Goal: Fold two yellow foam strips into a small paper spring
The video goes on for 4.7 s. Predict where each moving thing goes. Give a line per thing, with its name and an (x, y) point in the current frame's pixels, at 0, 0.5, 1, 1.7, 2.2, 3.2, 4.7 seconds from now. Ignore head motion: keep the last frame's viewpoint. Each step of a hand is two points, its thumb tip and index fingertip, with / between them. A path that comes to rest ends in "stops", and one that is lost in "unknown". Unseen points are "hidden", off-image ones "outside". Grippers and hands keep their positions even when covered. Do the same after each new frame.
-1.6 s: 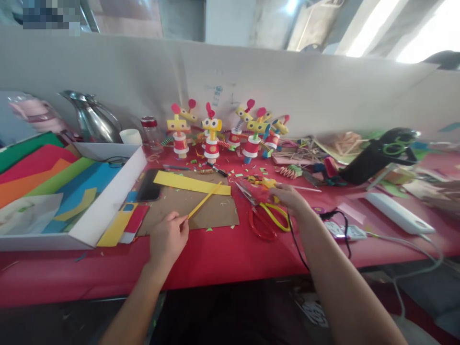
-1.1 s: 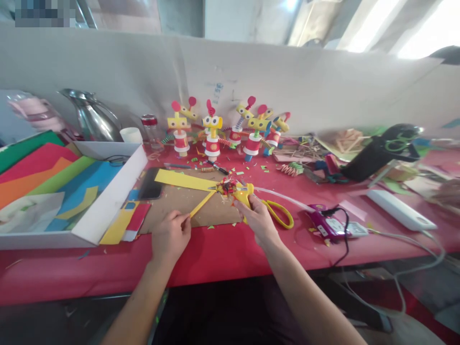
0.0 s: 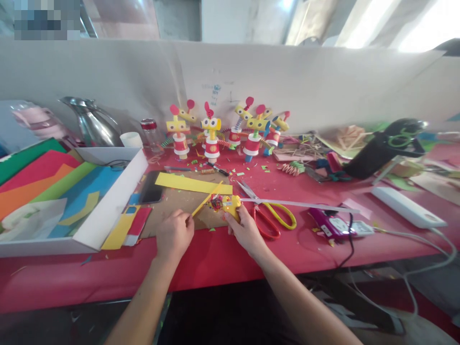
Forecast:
narrow folded yellow strip: (199, 208) (199, 207) (197, 208) (193, 215) (195, 213) (200, 209) (228, 175)
yellow hot glue gun: (226, 203) (225, 203) (218, 205) (214, 207) (216, 208) (243, 187) (281, 183)
left hand: (190, 216)/(190, 221) (189, 216)/(189, 221) (190, 216)/(189, 221) (176, 234)/(182, 227) (175, 233)/(181, 227) (175, 234)/(181, 227) (195, 188)/(193, 184)
right hand: (227, 213)/(228, 212) (226, 213)/(227, 212) (220, 215)/(222, 214) (217, 220)/(219, 213) (217, 220)/(219, 212) (243, 195)/(244, 194) (257, 166)/(258, 167)

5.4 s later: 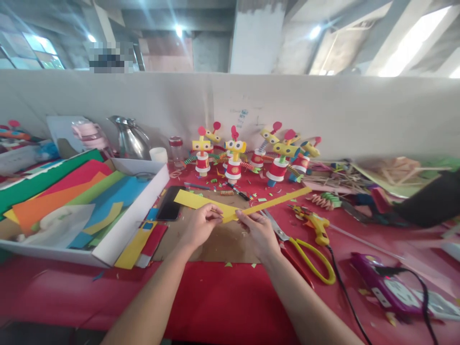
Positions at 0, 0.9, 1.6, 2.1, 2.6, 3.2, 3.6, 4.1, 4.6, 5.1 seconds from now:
narrow folded yellow strip: (260, 207) (236, 192) (259, 214) (228, 207) (183, 196) (169, 191) (210, 200) (218, 208) stops
wide yellow strip: (211, 206) (211, 206) (211, 206) (211, 206) (211, 206) (208, 218) (196, 241) (201, 236) (198, 237) (203, 238)
left hand: (223, 219)/(223, 213) (201, 204)/(202, 203) (234, 222)/(235, 220) (217, 207)/(215, 207) (177, 194)/(178, 198) (175, 192)/(170, 193) (205, 204)/(203, 204) (221, 224)/(224, 226) (212, 220)/(214, 204) (233, 242)/(229, 246)
right hand: (238, 212)/(239, 220) (287, 195)/(282, 204) (244, 209)/(243, 207) (249, 206)/(249, 211) (258, 203)/(252, 214) (244, 224)/(239, 224) (238, 250)/(237, 254) (235, 252)/(237, 254) (235, 252)/(236, 256) (244, 245)/(239, 245)

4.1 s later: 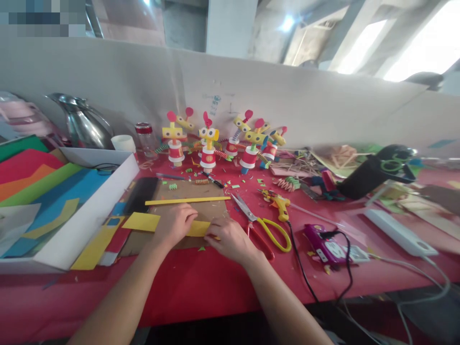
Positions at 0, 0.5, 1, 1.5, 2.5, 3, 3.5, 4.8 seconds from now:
left hand: (193, 213)/(197, 214) (185, 209)/(187, 194) (205, 228)/(202, 232) (189, 228)/(188, 232) (170, 230)/(163, 235) (145, 233)/(137, 236) (138, 231)/(139, 236) (155, 254)/(159, 233)
right hand: (208, 237)/(209, 239) (207, 237)/(208, 240) (216, 229)/(211, 230) (216, 228)/(214, 229) (222, 227)/(225, 226) (222, 226)/(225, 227) (220, 226)/(218, 228) (224, 226)/(218, 226)

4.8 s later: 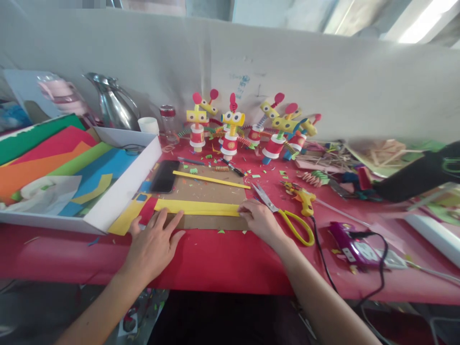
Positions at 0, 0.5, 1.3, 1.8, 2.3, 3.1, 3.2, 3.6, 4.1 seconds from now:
left hand: (180, 230)/(183, 211) (180, 232)/(181, 212) (196, 234)/(194, 212) (199, 231)/(199, 213) (196, 235)/(192, 213) unknown
right hand: (244, 213)/(238, 212) (247, 215)/(239, 213) (248, 227)/(238, 222) (222, 231)/(224, 212) stops

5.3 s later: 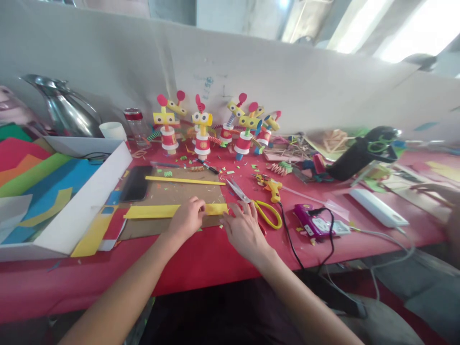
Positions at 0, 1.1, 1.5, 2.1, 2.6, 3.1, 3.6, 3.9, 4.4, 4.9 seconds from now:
left hand: (203, 211)/(204, 214) (206, 213)/(211, 209) (209, 214)/(210, 216) (199, 210)/(201, 212) (186, 212)/(190, 212) (169, 213)/(176, 213) (148, 215)/(159, 213) (138, 215)/(146, 213) (131, 217)/(144, 208) (194, 230)/(192, 209)
right hand: (224, 218)/(222, 217) (228, 207)/(222, 209) (229, 208)/(225, 212) (215, 221)/(211, 208) stops

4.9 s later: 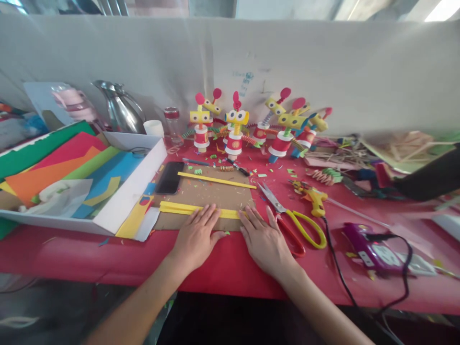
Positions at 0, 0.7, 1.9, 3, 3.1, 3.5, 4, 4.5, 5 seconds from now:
wide yellow strip: (204, 211) (206, 211) (188, 211) (193, 216) (193, 216) (193, 217) (193, 216) (194, 211) (189, 217)
left hand: (223, 232)/(222, 210) (246, 236)/(246, 211) (227, 209)/(225, 210) (225, 205)/(229, 207) (224, 206)/(229, 208) (227, 211)/(231, 213) (225, 216)/(229, 217) (227, 214)/(230, 214) (225, 212)/(228, 213)
right hand: (245, 227)/(239, 213) (247, 227)/(243, 211) (234, 208)/(230, 205) (244, 203)/(237, 202) (244, 204)/(237, 202) (246, 206)/(239, 207) (247, 208)/(241, 211) (245, 213)/(237, 210) (246, 215)/(236, 208)

